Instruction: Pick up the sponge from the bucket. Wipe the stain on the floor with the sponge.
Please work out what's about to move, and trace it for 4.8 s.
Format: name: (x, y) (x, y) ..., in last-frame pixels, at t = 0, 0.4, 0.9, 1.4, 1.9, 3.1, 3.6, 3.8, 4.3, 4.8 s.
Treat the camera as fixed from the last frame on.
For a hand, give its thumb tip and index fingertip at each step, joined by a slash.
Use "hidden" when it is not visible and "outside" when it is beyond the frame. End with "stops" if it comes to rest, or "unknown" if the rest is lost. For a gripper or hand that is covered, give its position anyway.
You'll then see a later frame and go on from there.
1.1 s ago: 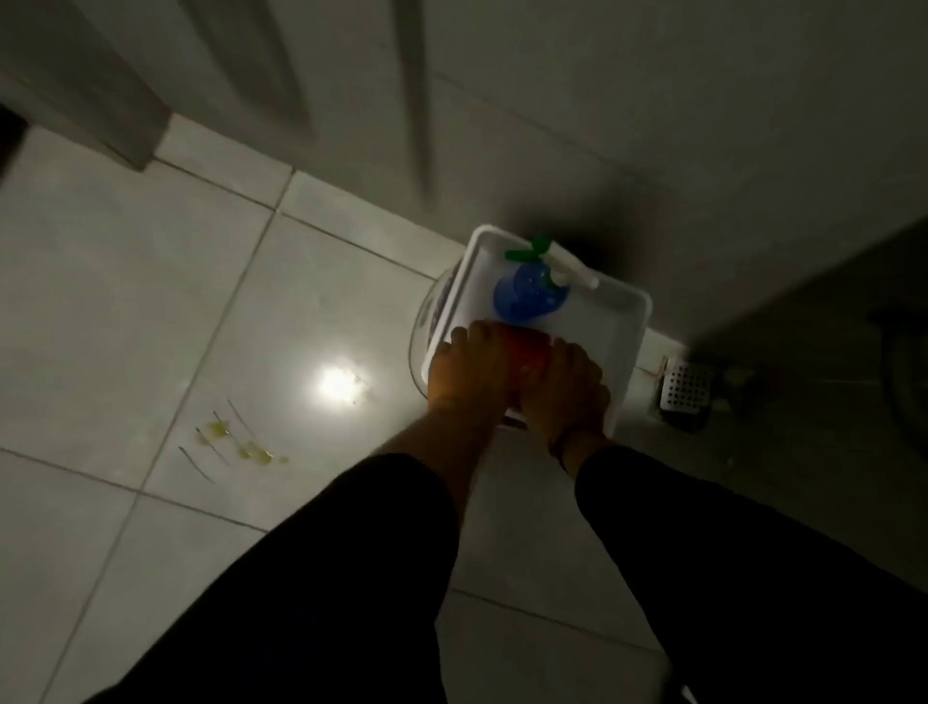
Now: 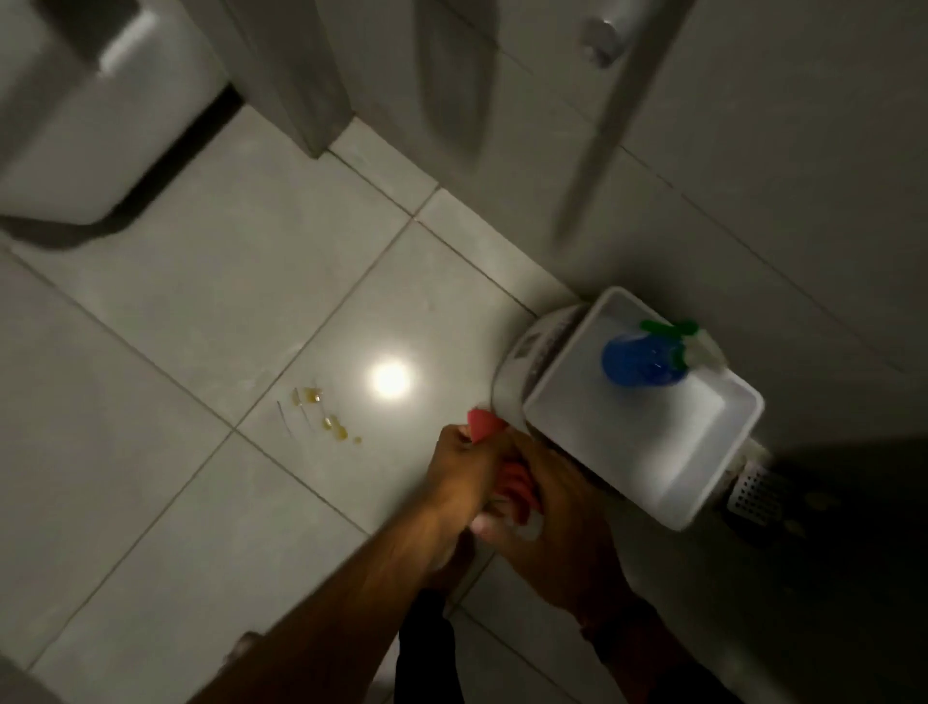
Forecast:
red sponge cloth: (503, 464) (351, 492) (313, 359) (264, 371) (270, 385) (336, 463) (318, 519) (298, 470) (338, 440) (267, 385)
left hand: (502, 441)/(491, 446) (314, 467)/(331, 475) (243, 481)/(216, 461) (255, 479)/(224, 457) stops
right hand: (466, 522)/(481, 437) (348, 492)/(338, 477) (312, 367)/(320, 362) (254, 395)/(256, 358) (261, 401)/(256, 366) (330, 478)/(323, 443) (314, 529)/(304, 499) (288, 461)/(284, 433) (328, 451)/(329, 416) (265, 387)/(259, 357)

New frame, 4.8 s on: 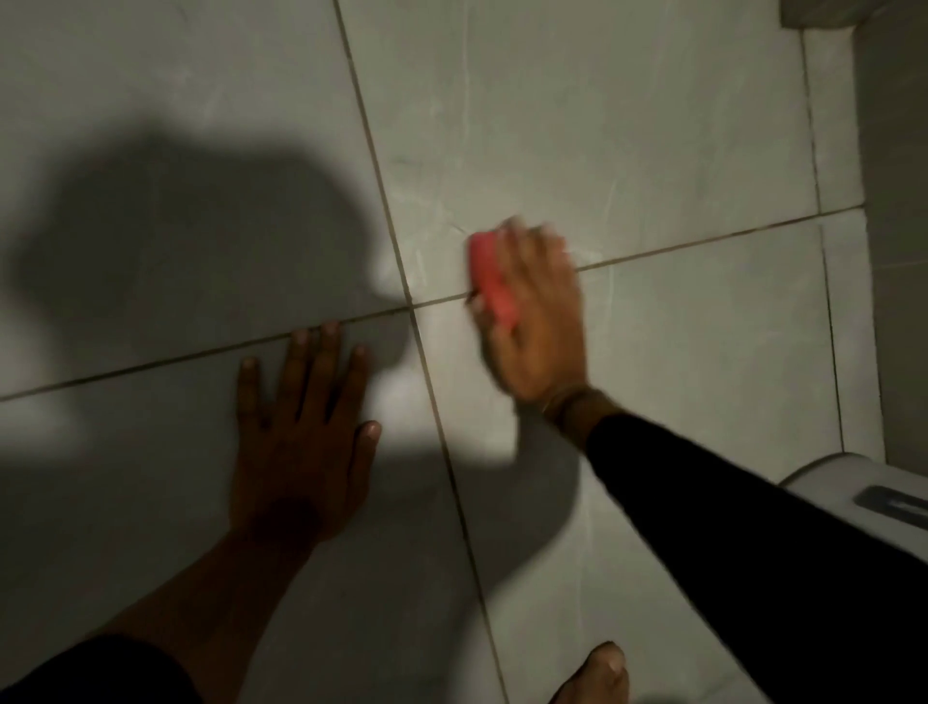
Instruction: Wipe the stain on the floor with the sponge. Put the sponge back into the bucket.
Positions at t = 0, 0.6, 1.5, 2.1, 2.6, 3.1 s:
red sponge cloth: (509, 276) (585, 397) (628, 495) outside outside outside
left hand: (363, 420)/(346, 346) (361, 422)/(348, 346) (366, 424)/(351, 349) outside outside outside
right hand: (509, 278)/(539, 221) (516, 424)/(554, 378) (591, 497)/(643, 473) outside outside outside

